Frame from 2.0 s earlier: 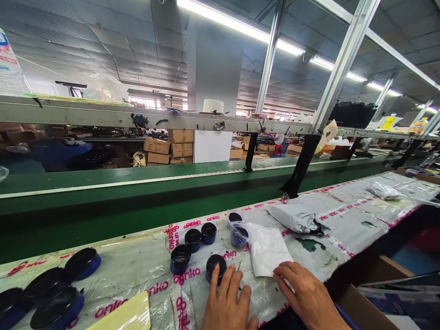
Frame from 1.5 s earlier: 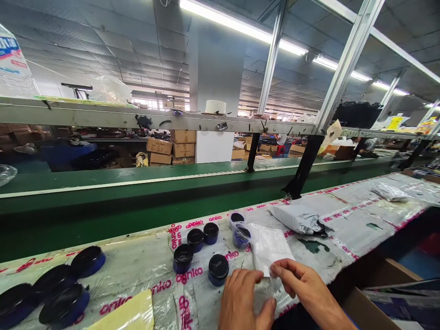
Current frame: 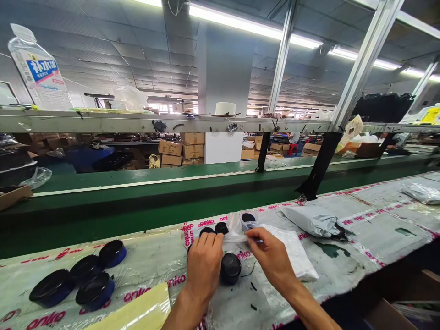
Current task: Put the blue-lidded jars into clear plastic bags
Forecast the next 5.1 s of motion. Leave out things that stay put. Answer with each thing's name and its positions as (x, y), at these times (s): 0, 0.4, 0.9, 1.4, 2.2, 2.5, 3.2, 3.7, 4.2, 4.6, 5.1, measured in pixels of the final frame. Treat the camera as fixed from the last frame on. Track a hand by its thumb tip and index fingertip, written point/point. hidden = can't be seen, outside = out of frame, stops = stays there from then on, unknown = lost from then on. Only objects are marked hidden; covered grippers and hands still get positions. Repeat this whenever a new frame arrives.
blue-lidded black jar: (230, 269) (230, 269) (230, 269) (231, 272) (232, 263) (232, 259) (235, 258) (235, 258) (235, 262) (234, 260) (242, 234)
clear plastic bag: (235, 228) (232, 246) (230, 255) (231, 261) (232, 254) (232, 253) (236, 255) (235, 254) (235, 257) (233, 258) (243, 230)
left hand: (216, 245)/(223, 238) (217, 260)/(222, 257) (217, 272)/(221, 278) (213, 273)/(219, 278) (220, 272)/(224, 272) (221, 271)/(224, 271) (221, 255)/(225, 258) (225, 257)/(222, 250) (225, 257)/(229, 263) (228, 252)/(231, 260) (226, 242)/(223, 227)
right hand: (249, 240)/(245, 237) (249, 260)/(243, 259) (250, 274)/(243, 276) (251, 280)/(243, 284) (245, 275)/(243, 278) (245, 256)/(245, 260) (246, 247)/(239, 243) (242, 269)/(244, 258) (243, 276)/(235, 269) (239, 268)/(236, 273) (248, 228)/(248, 232)

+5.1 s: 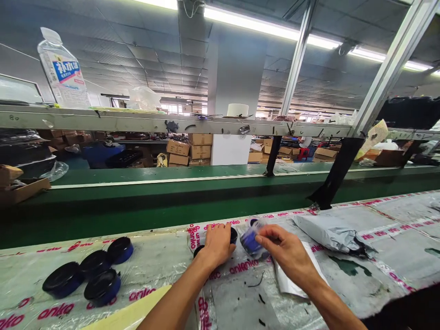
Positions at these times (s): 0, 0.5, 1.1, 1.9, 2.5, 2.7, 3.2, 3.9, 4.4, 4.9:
blue-lidded black jar: (252, 241) (238, 229) stops
blue-lidded black jar: (232, 236) (235, 264) (240, 269) (239, 268) (238, 274) stops
clear plastic bag: (252, 237) (237, 226) stops
clear plastic bag: hidden hidden hidden (294, 263) (294, 263) (295, 264) (297, 271) (255, 302) (246, 260) (247, 257)
left hand: (232, 247)/(230, 232) (239, 278)/(235, 253) (240, 283)/(239, 254) (245, 305)/(252, 283) outside/(302, 301) outside/(300, 294) (291, 308)/(293, 298) (258, 271)/(253, 271) (235, 256)/(236, 261) (234, 260)/(234, 264)
right hand: (258, 236)/(258, 239) (237, 226)/(235, 228) (287, 251)/(284, 247) (304, 289)/(304, 294) (308, 280)/(306, 289) (310, 276)/(308, 285) (315, 266)/(312, 272) (255, 263)/(253, 275) (256, 246)/(254, 250) (258, 246)/(255, 245)

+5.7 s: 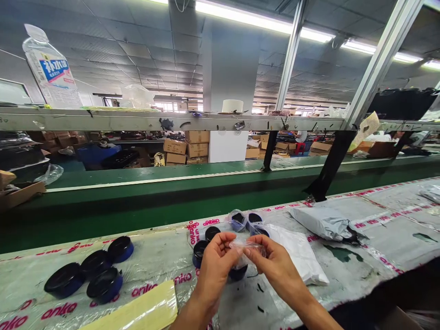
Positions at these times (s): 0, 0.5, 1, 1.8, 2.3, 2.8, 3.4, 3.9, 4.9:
blue-lidded black jar: (238, 270) (238, 270) (238, 270) (238, 270) (238, 270) (238, 270) (238, 265) (238, 251) (237, 251)
clear plastic bag: (241, 251) (243, 234) (239, 239) (238, 251) (238, 256) (237, 252) (237, 256) (239, 249) (237, 247)
left hand: (241, 246)/(234, 238) (231, 238)/(232, 228) (222, 248)/(227, 248) (220, 255)/(227, 258) (219, 264)/(229, 267) (225, 265)/(228, 274) (225, 266)/(229, 275) (223, 258)/(230, 258) (225, 251)/(230, 233)
right hand: (245, 247)/(246, 246) (257, 232)/(255, 229) (248, 244)/(248, 246) (250, 252)/(251, 253) (259, 270)/(253, 273) (256, 272)/(251, 276) (257, 277)/(250, 280) (251, 250)/(253, 254) (248, 254)/(241, 245)

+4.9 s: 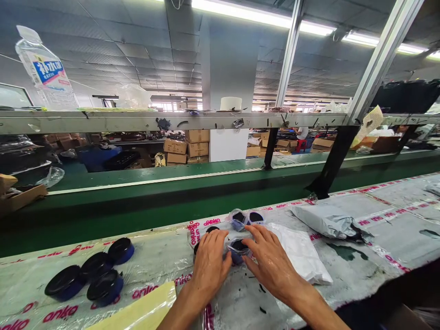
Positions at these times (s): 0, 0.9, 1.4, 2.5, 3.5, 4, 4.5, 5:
blue-lidded black jar: (238, 252) (240, 254) (245, 239) stops
blue-lidded black jar: (212, 230) (212, 230) (216, 238) (232, 253) (228, 262) stops
clear plastic bag: (237, 247) (238, 249) (245, 236) stops
clear plastic bag: hidden hidden hidden (293, 253) (272, 255) (238, 253) (226, 237) (230, 238)
left hand: (226, 252)/(231, 234) (233, 249)/(236, 243) (219, 244)/(218, 228) (253, 283)/(255, 260) (262, 271)/(260, 269) (235, 258)/(233, 267) (208, 239)/(211, 241) (214, 249)/(217, 249)
right hand: (249, 255)/(242, 246) (244, 243)/(243, 246) (247, 227)/(246, 220) (304, 277)/(302, 280) (271, 256)/(272, 259) (241, 257)/(240, 259) (240, 231)/(236, 233) (239, 238)/(239, 243)

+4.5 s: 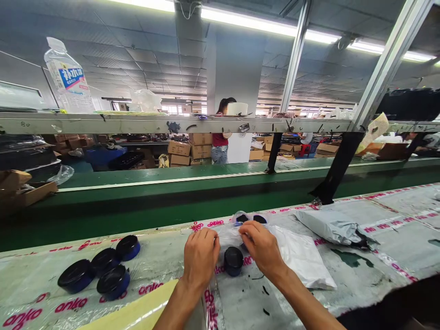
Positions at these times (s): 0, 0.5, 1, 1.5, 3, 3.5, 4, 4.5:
blue-lidded black jar: (233, 261) (233, 261) (233, 261) (233, 261) (234, 260) (235, 261) (239, 253) (239, 255)
clear plastic bag: (230, 237) (234, 238) (233, 238) (237, 248) (237, 250) (236, 252) (239, 250) (240, 252)
left hand: (213, 237)/(216, 240) (218, 248)/(221, 248) (217, 249)/(220, 248) (215, 257)/(221, 257) (223, 265)/(222, 266) (223, 268)/(226, 268) (221, 250)/(225, 254) (223, 243)/(225, 250)
right hand: (244, 231)/(241, 232) (243, 238)/(243, 243) (243, 240)/(242, 244) (250, 258)/(247, 261) (250, 257)/(244, 258) (247, 266)/(246, 271) (251, 245)/(251, 251) (259, 250)/(254, 241)

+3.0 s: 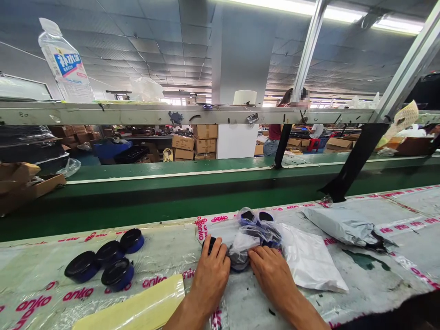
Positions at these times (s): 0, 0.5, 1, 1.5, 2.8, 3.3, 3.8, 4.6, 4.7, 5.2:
blue-lidded black jar: (239, 258) (239, 260) (243, 252) (244, 254) (256, 252) (256, 252) (256, 252) (256, 252) (256, 252) hidden
clear plastic bag: (241, 247) (240, 250) (244, 248) (245, 250) (257, 250) (257, 250) (257, 250) (257, 250) (257, 250) hidden
clear plastic bag: hidden hidden hidden hidden (305, 253) (305, 253) (307, 252) (297, 260) (280, 259) (248, 258)
left hand: (226, 262)/(225, 263) (226, 266)/(230, 266) (225, 247)/(228, 251) (227, 241)/(229, 248) (264, 264)/(254, 244) (307, 309)/(301, 293) outside/(311, 285) (304, 278)/(295, 274) (296, 275)/(285, 272) (242, 269)/(237, 278)
right hand: (255, 256)/(248, 256) (252, 265)/(250, 269) (257, 243)/(256, 249) (265, 250)/(260, 241) (321, 282)/(314, 284) (313, 280)/(317, 286) (330, 270)/(329, 276) (303, 267)/(303, 277) (289, 271)/(289, 279) (256, 253)/(258, 262)

